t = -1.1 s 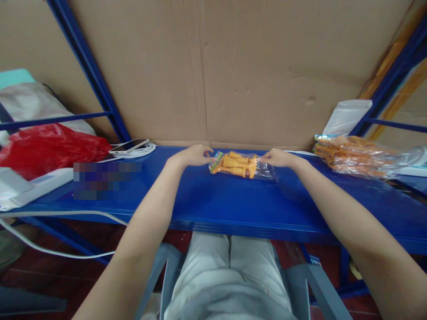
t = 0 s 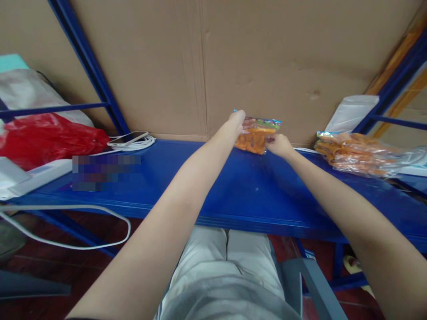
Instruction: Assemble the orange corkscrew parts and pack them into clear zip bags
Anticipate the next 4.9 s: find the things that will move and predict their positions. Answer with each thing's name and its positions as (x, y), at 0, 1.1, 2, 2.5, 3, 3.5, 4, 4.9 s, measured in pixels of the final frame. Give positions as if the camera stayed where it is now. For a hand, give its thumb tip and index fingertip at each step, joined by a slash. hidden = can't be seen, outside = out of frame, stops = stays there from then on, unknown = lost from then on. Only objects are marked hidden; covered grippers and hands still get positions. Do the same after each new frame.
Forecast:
clear zip bag with colorful header: (256, 134) (257, 130) (266, 130) (258, 147) (264, 140) (271, 141) (275, 129) (278, 124)
bunch of orange corkscrew parts: (253, 140) (257, 137) (264, 140) (259, 151) (265, 148) (268, 147) (269, 138) (270, 139)
left hand: (247, 114)/(250, 114) (244, 124)/(245, 124) (245, 119)/(249, 122) (245, 147)/(246, 147) (246, 142)/(248, 145) (250, 141)/(250, 142) (261, 134)/(263, 131) (258, 125)/(262, 131)
right hand: (265, 145)/(263, 144) (272, 108)/(271, 110) (281, 115)/(280, 114) (269, 143)/(272, 146) (279, 140)/(281, 144) (281, 140)/(284, 141) (285, 126)/(287, 125) (285, 115)/(286, 116)

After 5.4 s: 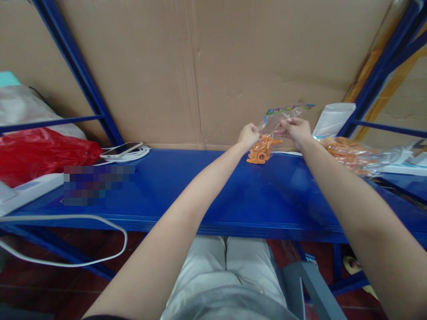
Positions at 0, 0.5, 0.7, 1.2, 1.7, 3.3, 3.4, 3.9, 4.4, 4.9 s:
clear zip bag with colorful header: (276, 127) (278, 126) (277, 125) (277, 129) (275, 121) (223, 88) (220, 91) (223, 123) (224, 142) (225, 143)
bunch of orange corkscrew parts: (261, 151) (262, 153) (261, 153) (261, 157) (254, 156) (254, 156) (254, 156) (254, 156) (254, 156) (249, 154)
orange T-shaped corkscrew part: hidden hidden hidden hidden hidden (259, 161) (262, 161) (271, 164) stops
left hand: (257, 132)/(259, 131) (259, 134)/(261, 131) (257, 132)/(260, 130) (256, 132)/(259, 133) (256, 128)/(256, 128) (209, 95)/(211, 99) (208, 98)/(209, 101) (206, 121)/(207, 117) (207, 141)/(206, 135) (208, 144)/(207, 137)
right hand: (278, 121)/(281, 123) (278, 120)/(282, 120) (278, 116)/(281, 118) (279, 123)/(281, 127) (280, 127)/(284, 124) (258, 160)/(250, 159) (265, 161)/(257, 161) (273, 165)/(267, 166) (265, 158)/(265, 155) (255, 160)/(254, 159)

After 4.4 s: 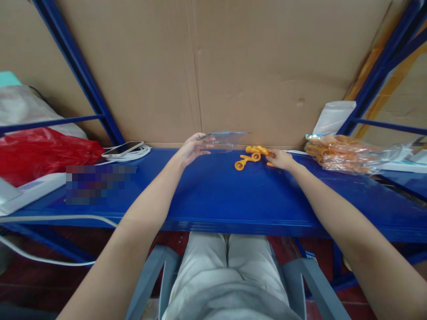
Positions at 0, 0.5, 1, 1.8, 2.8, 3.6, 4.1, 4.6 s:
clear zip bag with colorful header: (225, 140) (226, 142) (226, 142) (226, 139) (230, 143) (230, 148) stops
orange T-shaped corkscrew part: (241, 164) (241, 164) (237, 164) (237, 155) stops
left hand: (208, 140)/(207, 134) (209, 143)/(208, 136) (210, 144)/(209, 136) (209, 144)/(209, 135) (211, 145)/(209, 139) (214, 141)/(205, 147) (213, 148)/(211, 139) (211, 144)/(215, 149)
right hand: (266, 157)/(265, 154) (256, 158)/(255, 158) (241, 166)/(235, 159) (236, 159)/(232, 151) (250, 145)/(249, 144) (245, 139)/(237, 147) (242, 138)/(244, 140) (242, 143)/(245, 144)

